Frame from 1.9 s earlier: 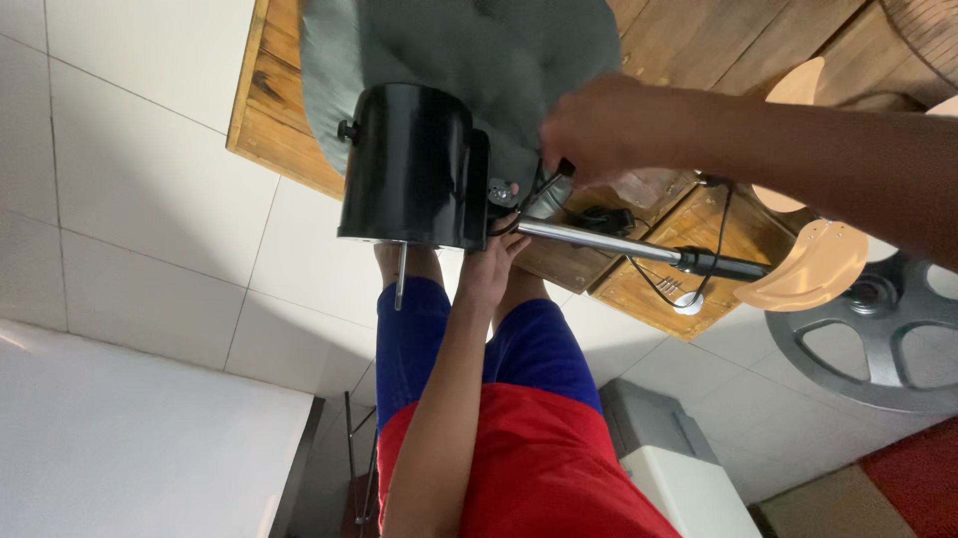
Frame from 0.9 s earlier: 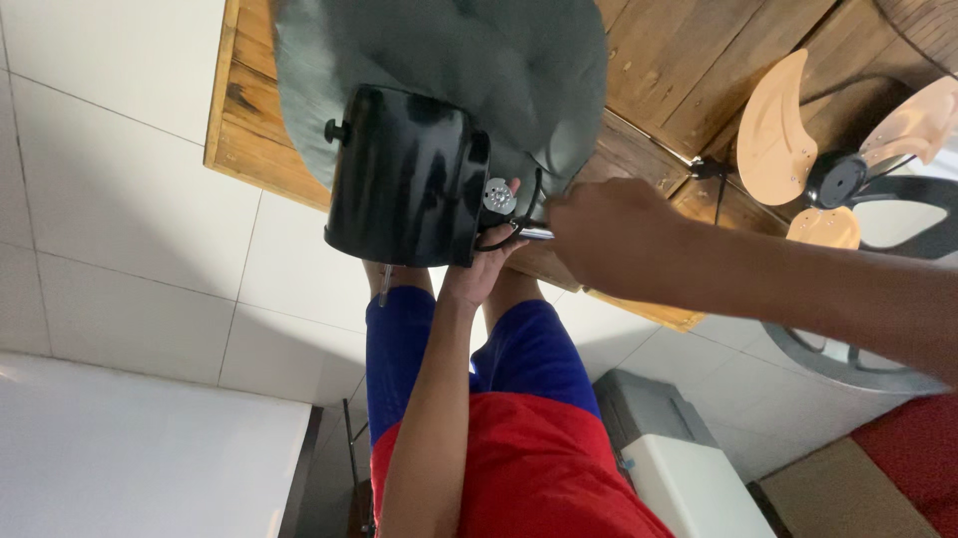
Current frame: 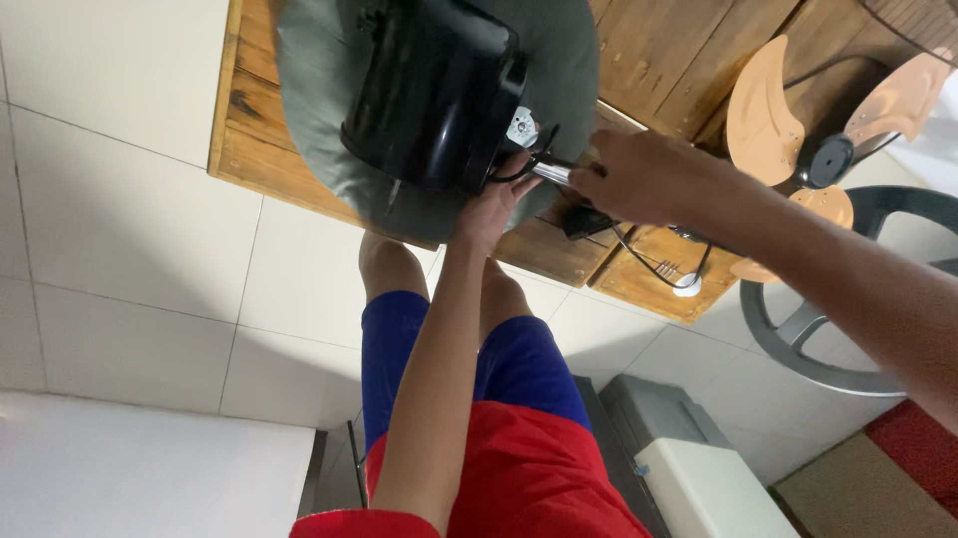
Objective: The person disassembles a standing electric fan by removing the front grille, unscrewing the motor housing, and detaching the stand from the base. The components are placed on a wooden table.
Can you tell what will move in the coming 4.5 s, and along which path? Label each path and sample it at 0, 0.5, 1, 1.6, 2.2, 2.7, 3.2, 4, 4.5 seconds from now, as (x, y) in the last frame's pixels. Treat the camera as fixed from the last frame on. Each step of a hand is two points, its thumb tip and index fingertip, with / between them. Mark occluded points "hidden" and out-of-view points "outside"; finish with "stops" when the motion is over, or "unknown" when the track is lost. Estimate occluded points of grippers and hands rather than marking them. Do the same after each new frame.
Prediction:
black fan motor housing: (434, 97) (434, 88) (437, 89) (438, 88) (443, 76) (484, 54) (491, 50) (455, 28) (444, 27)
black-handled screwdriver: (569, 164) (559, 164) (607, 153) (594, 153) (621, 161) hidden hidden (617, 254) (615, 249)
left hand: (512, 166)/(510, 138) (503, 159)/(514, 136) (518, 157)/(521, 131) (518, 157)/(523, 133) (524, 158)/(520, 143) (520, 191)/(527, 181) (571, 122)/(583, 111) (543, 123)/(538, 128) (527, 122)/(527, 116)
right hand: (578, 183)/(605, 190) (598, 193)/(598, 174) (592, 166)/(627, 175) (588, 147)/(614, 168) (593, 141)/(606, 177) (597, 141)/(600, 139) (610, 173)/(616, 170) (611, 271)/(616, 255) (609, 261)/(613, 244)

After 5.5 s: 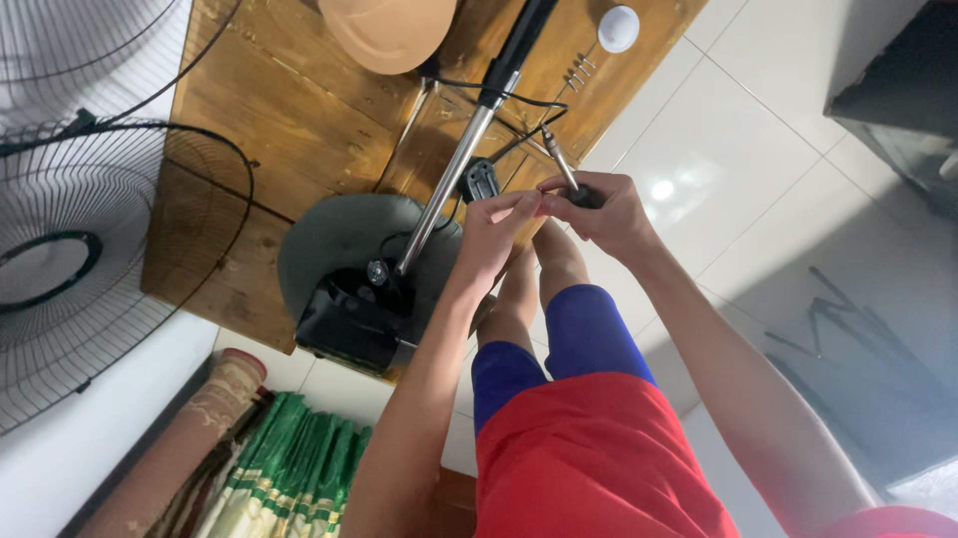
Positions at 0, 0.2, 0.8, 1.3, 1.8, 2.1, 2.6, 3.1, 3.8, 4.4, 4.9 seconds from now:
black-handled screwdriver: (569, 176) (602, 183) (667, 47) outside outside outside (678, 14) (701, 19) (624, 3) outside outside
left hand: (532, 203)/(544, 206) (575, 201)/(582, 208) (562, 172)/(567, 178) (546, 173)/(551, 181) (543, 178)/(548, 186) (543, 178)/(548, 186) (541, 178)/(546, 187) (536, 179)/(542, 187) (527, 184)/(533, 191) (497, 197)/(505, 200) (491, 188)/(499, 194)
right hand: (549, 202)/(544, 191) (591, 207)/(586, 199) (641, 55)/(638, 61) (628, 6)/(631, 10) (634, 11)/(640, 1) (631, 7)/outside (664, 25)/(669, 21) (682, 25)/(680, 20) (631, 10)/outside outside outside/(632, 6)

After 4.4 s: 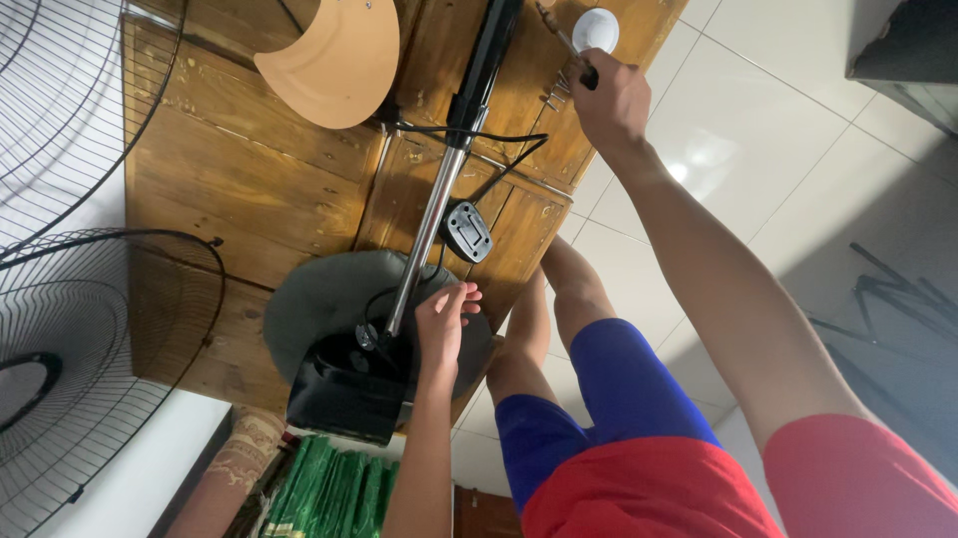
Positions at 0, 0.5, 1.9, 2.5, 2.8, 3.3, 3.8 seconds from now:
black fan motor housing: (347, 392) (347, 392) (347, 392) (347, 392) (347, 392) (347, 392) (335, 343)
black-handled screwdriver: (576, 57) (584, 70) (580, 246) (412, 310) (371, 238) (347, 182) (344, 195)
left hand: (463, 288)/(474, 287) (453, 285)/(465, 284) (367, 276)/(347, 253) (416, 476)/(396, 455) (439, 464)/(427, 443) (397, 297)/(417, 281) (384, 299)/(396, 282)
right hand: (575, 68)/(582, 61) (569, 81)/(578, 83) (567, 277)/(575, 268) (410, 331)/(416, 319) (392, 273)/(382, 255) (363, 193)/(351, 181) (355, 216)/(352, 205)

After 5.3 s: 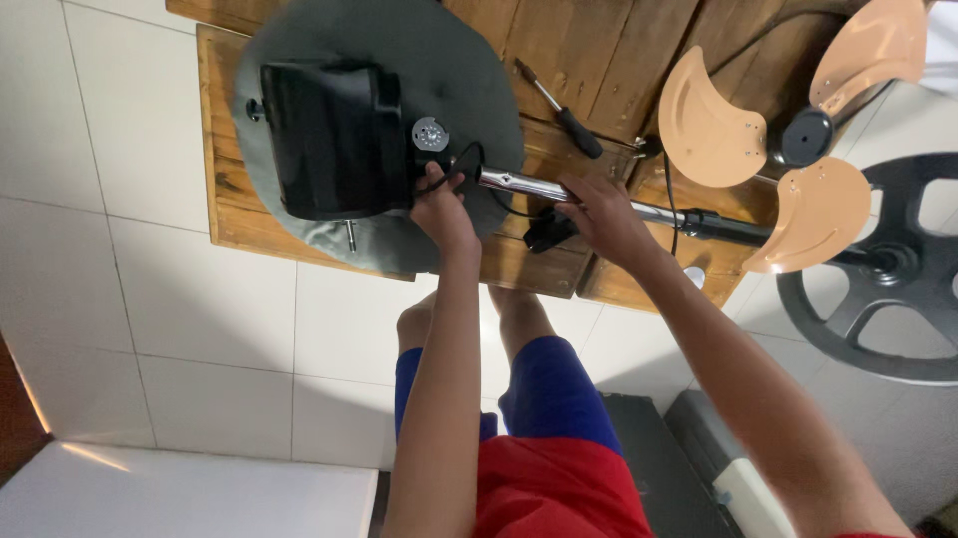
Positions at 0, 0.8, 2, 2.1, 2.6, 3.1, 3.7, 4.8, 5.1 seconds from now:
black fan motor housing: (335, 142) (298, 125) stops
fan stand pole with round base: (698, 224) (706, 219) (755, 218) (759, 211) (738, 210) (717, 225) (732, 264) (743, 267) (764, 242)
orange three-blade fan propeller: (801, 138) (801, 138) (938, 57) (950, 41) (791, 198) stops
left hand: (431, 161)/(444, 165) (504, 184)/(495, 158) (512, 192)/(518, 196) (517, 193)/(521, 194) (518, 195)/(522, 198) (508, 190)/(508, 194) (516, 187)/(521, 191) (486, 266)/(491, 254) (574, 334)/(574, 318)
right hand: (559, 208)/(561, 176) (561, 203)/(562, 176) (852, 153)/(834, 145) (841, 148)/(824, 141) (827, 167)/(815, 167) (792, 233)/(779, 226) (839, 311)/(827, 304) (884, 409)/(888, 412) (901, 365)/(910, 361)

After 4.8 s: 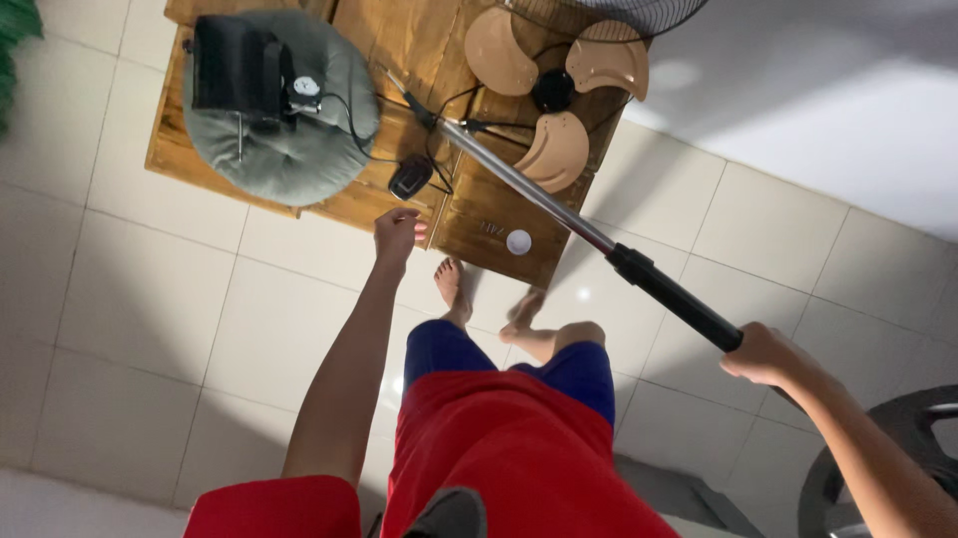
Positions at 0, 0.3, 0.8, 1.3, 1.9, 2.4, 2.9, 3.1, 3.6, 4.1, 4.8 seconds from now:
fan stand pole with round base: (632, 266) (647, 239) (689, 275) (735, 320) (793, 449) (923, 523) outside outside outside (934, 319) (767, 297)
left hand: (410, 221)/(417, 215) (472, 277)/(476, 269) (665, 257)/(666, 254) (804, 313)/(786, 339) (852, 438)/(818, 455) (862, 457)/(838, 444) (906, 476)/(908, 425) (820, 442)/(819, 396) (712, 362)/(709, 342) (672, 306)/(673, 291) (687, 271)/(676, 287)
right hand: (737, 372)/(739, 373) (745, 329)/(753, 328) (766, 315)/(768, 308) (706, 326)/(704, 308) outside outside outside outside outside outside/(955, 314) (944, 357)/(911, 355)

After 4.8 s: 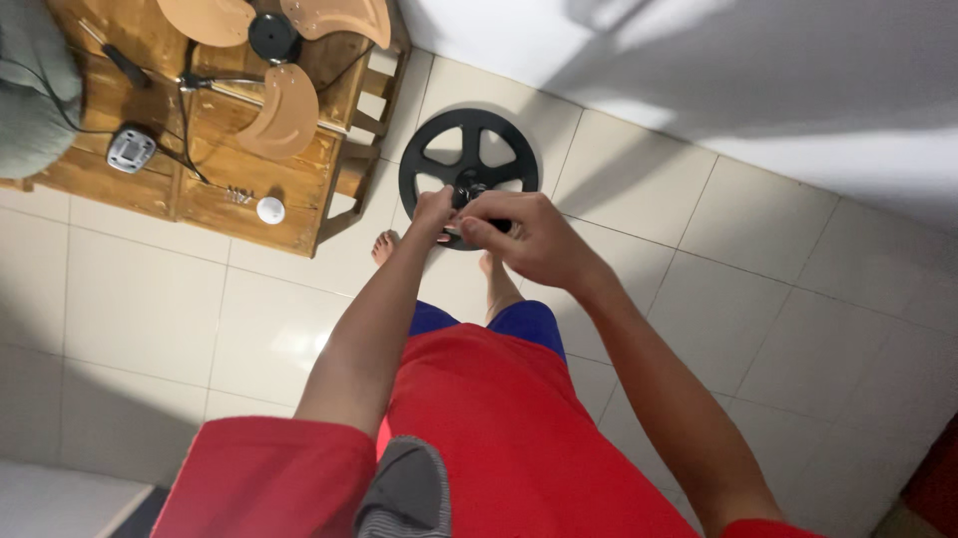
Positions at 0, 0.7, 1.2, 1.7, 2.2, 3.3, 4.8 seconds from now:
fan stand pole with round base: (465, 202) (494, 212) (485, 200) (487, 204) (486, 198) (528, 194) (507, 217)
left hand: (453, 189)/(454, 207) (503, 211)/(505, 219) (495, 200)/(496, 212) (499, 198)/(495, 206) (499, 195)/(499, 204) (472, 218)/(465, 212) (488, 198)/(487, 191)
right hand: (469, 227)/(462, 231) (479, 254)/(517, 259) (515, 248)/(554, 243) (522, 261)/(562, 247) (508, 265)/(539, 271) (518, 195)/(529, 196) (496, 218)/(501, 223)

